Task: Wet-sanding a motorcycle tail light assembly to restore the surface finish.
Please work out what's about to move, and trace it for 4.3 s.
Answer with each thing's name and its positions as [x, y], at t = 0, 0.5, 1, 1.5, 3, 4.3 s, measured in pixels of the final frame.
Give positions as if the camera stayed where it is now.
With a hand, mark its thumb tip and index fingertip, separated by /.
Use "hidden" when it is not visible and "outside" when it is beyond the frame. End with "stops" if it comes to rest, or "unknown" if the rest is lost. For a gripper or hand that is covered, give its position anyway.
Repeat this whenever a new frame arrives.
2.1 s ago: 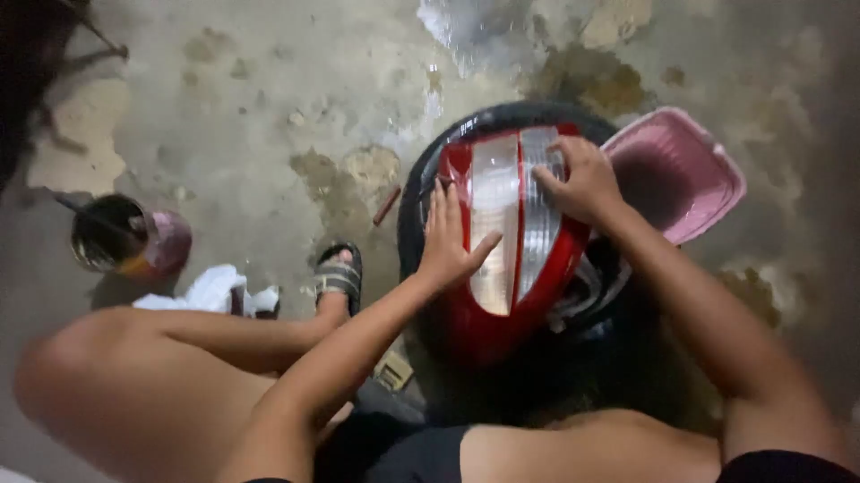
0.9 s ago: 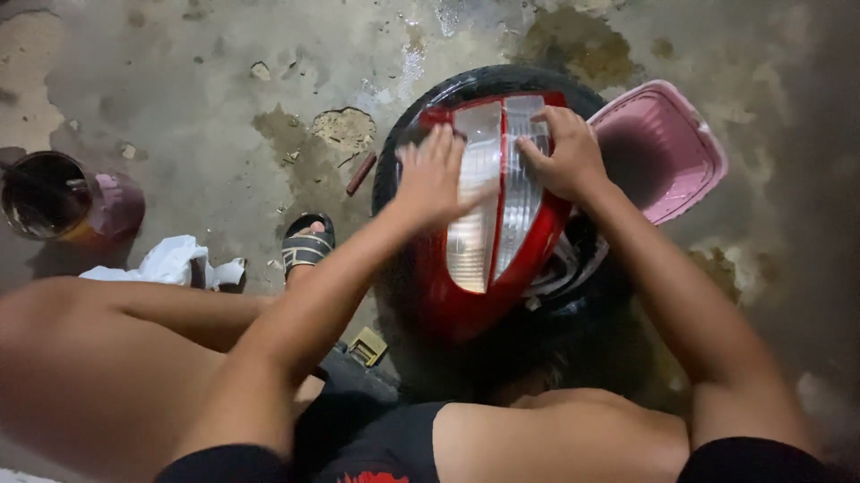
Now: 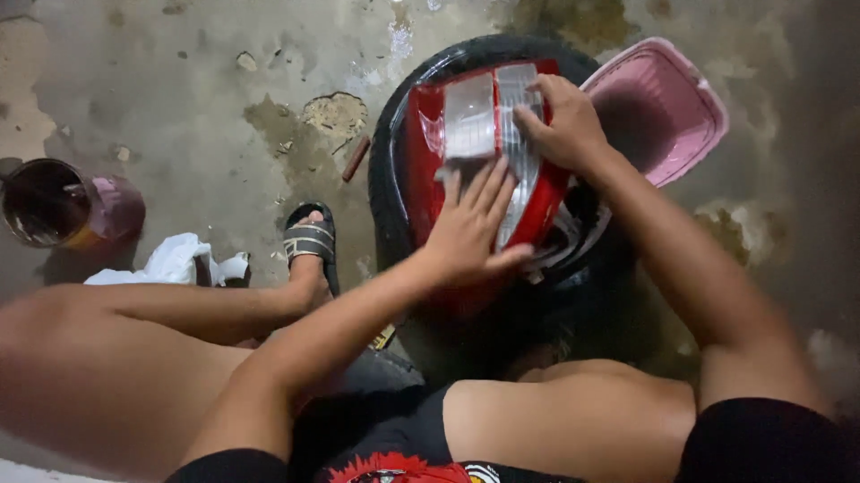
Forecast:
small dark sandpaper piece: [468, 172] [466, 177] [516, 124] [517, 184] [514, 108] [520, 131]
left hand: [529, 248]/[508, 173] [515, 274]/[505, 189] [550, 215]/[557, 137] [534, 274]/[559, 208] [560, 169]/[549, 119] [562, 204]/[556, 143]
right hand: [523, 111]/[532, 90] [592, 127]/[600, 137] [554, 140]/[545, 156] [607, 139]/[618, 144] [599, 127]/[604, 128] [574, 135]/[575, 136]

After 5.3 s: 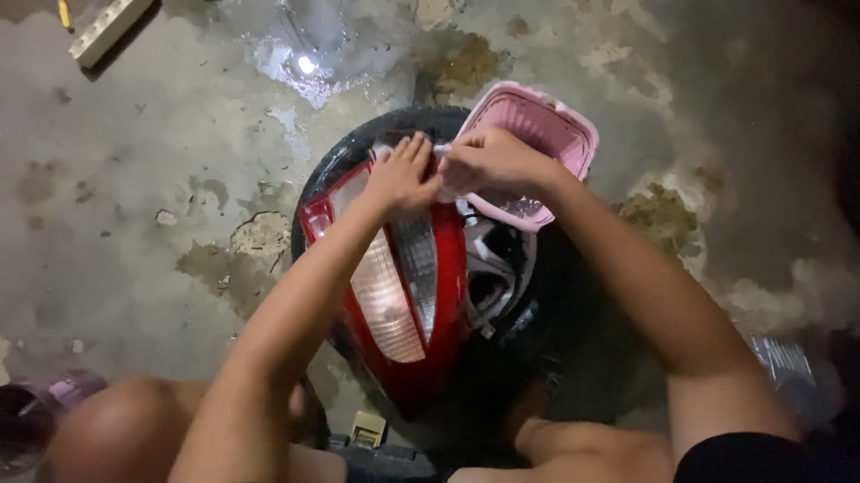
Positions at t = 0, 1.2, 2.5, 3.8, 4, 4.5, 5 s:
small dark sandpaper piece: [400, 148] [401, 131] [391, 138] [406, 168] [428, 230] [412, 199] [394, 167]
left hand: [445, 178]/[427, 142] [449, 149]/[431, 126] [454, 182]/[421, 135] [465, 231]/[443, 168] [463, 326]/[466, 247] [474, 281]/[454, 204] [458, 228]/[426, 170]
right hand: [445, 155]/[440, 170] [454, 142]/[460, 132] [449, 150]/[451, 144] stops

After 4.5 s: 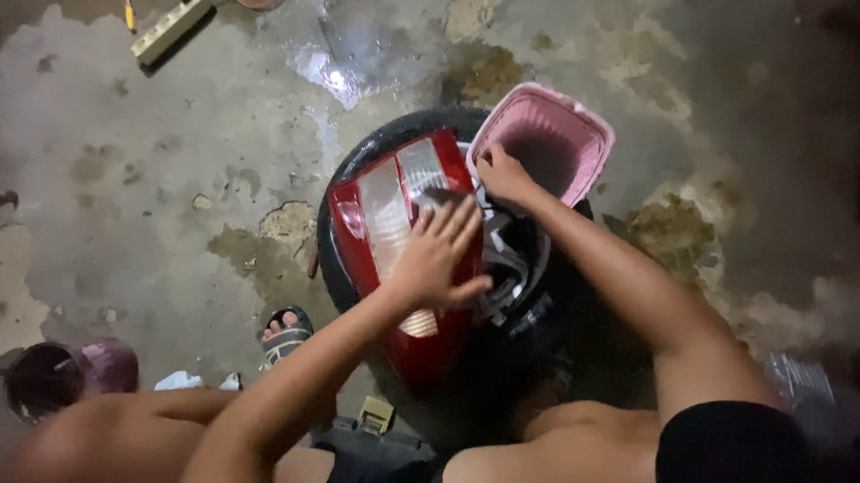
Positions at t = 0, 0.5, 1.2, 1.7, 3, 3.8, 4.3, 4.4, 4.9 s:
small dark sandpaper piece: [441, 203] [426, 173] [425, 216] [433, 217] [421, 224] [426, 184] [426, 234] [432, 222] [432, 184]
left hand: [494, 284]/[480, 210] [482, 233]/[455, 178] [490, 280]/[462, 207] [462, 258]/[471, 218] [476, 291]/[459, 222] [483, 240]/[457, 180] [473, 318]/[465, 242] [481, 291]/[470, 222] [485, 241]/[467, 187]
right hand: [478, 162]/[482, 159] [474, 163]/[480, 161] [471, 167]/[477, 163] [473, 169]/[481, 165] [471, 172]/[479, 167] [478, 164]/[485, 162] [502, 169]/[518, 178] [484, 162]/[492, 185] [486, 134]/[490, 141]

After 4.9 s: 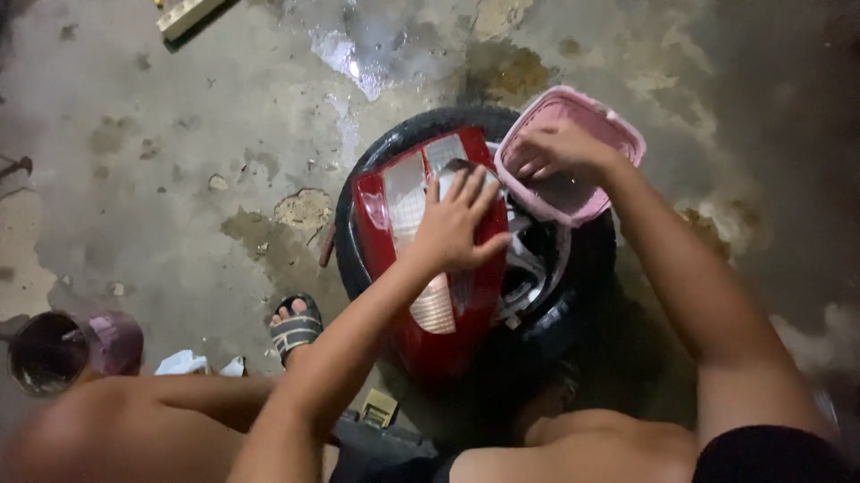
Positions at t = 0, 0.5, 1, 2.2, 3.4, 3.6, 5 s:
small dark sandpaper piece: [462, 176] [451, 143] [470, 248] [479, 267] [447, 204] [438, 177] [450, 135]
left hand: [512, 236]/[496, 181] [498, 191]/[481, 146] [476, 322]/[509, 278] [476, 360]/[514, 304] [481, 281]/[483, 216] [488, 226]/[472, 175] [492, 152]/[477, 135]
right hand: [517, 131]/[518, 139] [530, 184]/[539, 180] [533, 182]/[542, 177] [532, 184]/[544, 179] [541, 166]/[553, 168] [533, 189]/[526, 176] [501, 159]/[516, 164]

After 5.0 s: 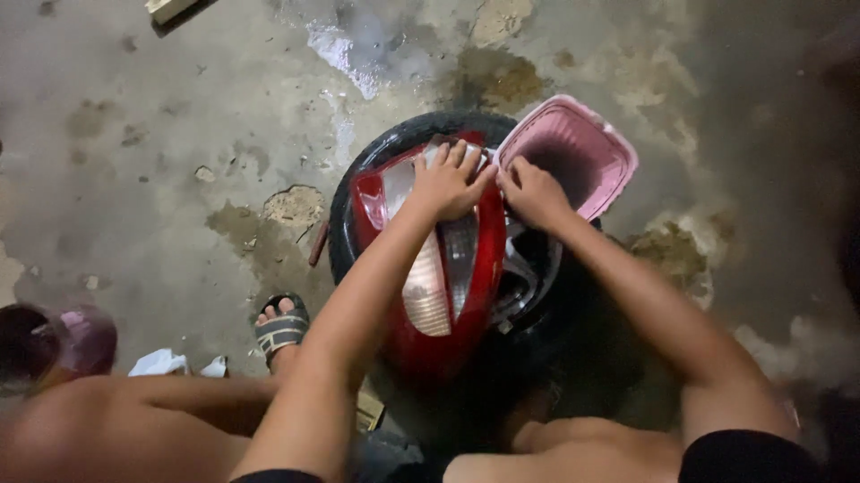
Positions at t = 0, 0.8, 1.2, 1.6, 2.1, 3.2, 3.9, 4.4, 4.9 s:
small dark sandpaper piece: [451, 150] [448, 225] [454, 199] hidden hidden hidden hidden hidden hidden
red and clear tail light: [430, 251] [430, 251] [430, 251] [430, 251] [430, 251] [430, 251] [460, 254] [459, 264] [468, 269]
left hand: [493, 170]/[476, 152] [496, 284]/[484, 229] [465, 215]/[479, 193] [448, 209]/[493, 189] [423, 206]/[477, 188] [420, 228]/[472, 203] [372, 167]/[390, 142] [439, 219]/[446, 204] [438, 205]/[430, 184]
right hand: [499, 177]/[511, 182] [503, 177]/[512, 184] [507, 211]/[510, 191] [451, 208]/[484, 184] [443, 215]/[451, 171] [410, 228]/[447, 161] [426, 292]/[466, 246] [448, 259]/[487, 215] [472, 228]/[485, 200]

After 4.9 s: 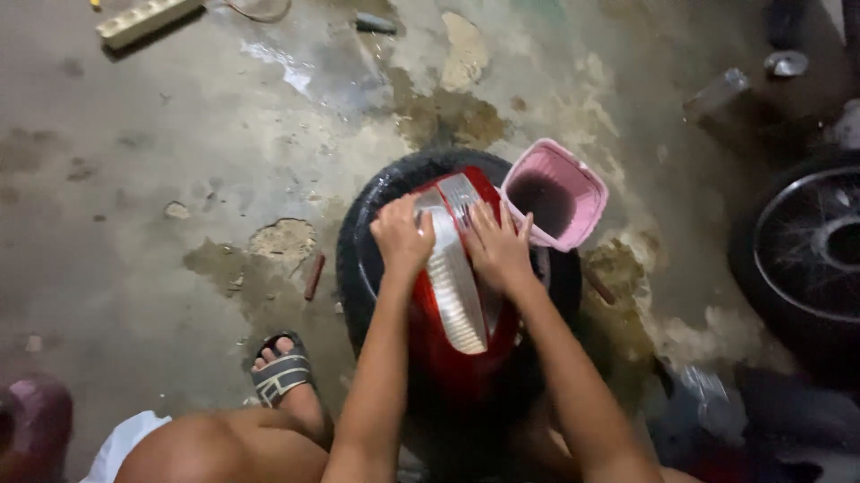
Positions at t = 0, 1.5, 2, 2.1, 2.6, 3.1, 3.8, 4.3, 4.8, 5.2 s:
red and clear tail light: [454, 272] [435, 272] [445, 271] [449, 270] [451, 274] [449, 285] [452, 272] [450, 273] stops
left hand: [429, 215]/[419, 197] [405, 205]/[387, 198] [403, 203]/[403, 197] [407, 206]/[404, 199] [417, 215]/[409, 204] stops
right hand: [467, 233]/[472, 209] [458, 287]/[458, 252] [444, 195]/[448, 176] [455, 205]/[455, 183] [478, 242]/[482, 215] [450, 194]/[459, 180] [469, 271]/[471, 236] [453, 214]/[460, 192] [480, 292]/[483, 255] [435, 190]/[445, 177]

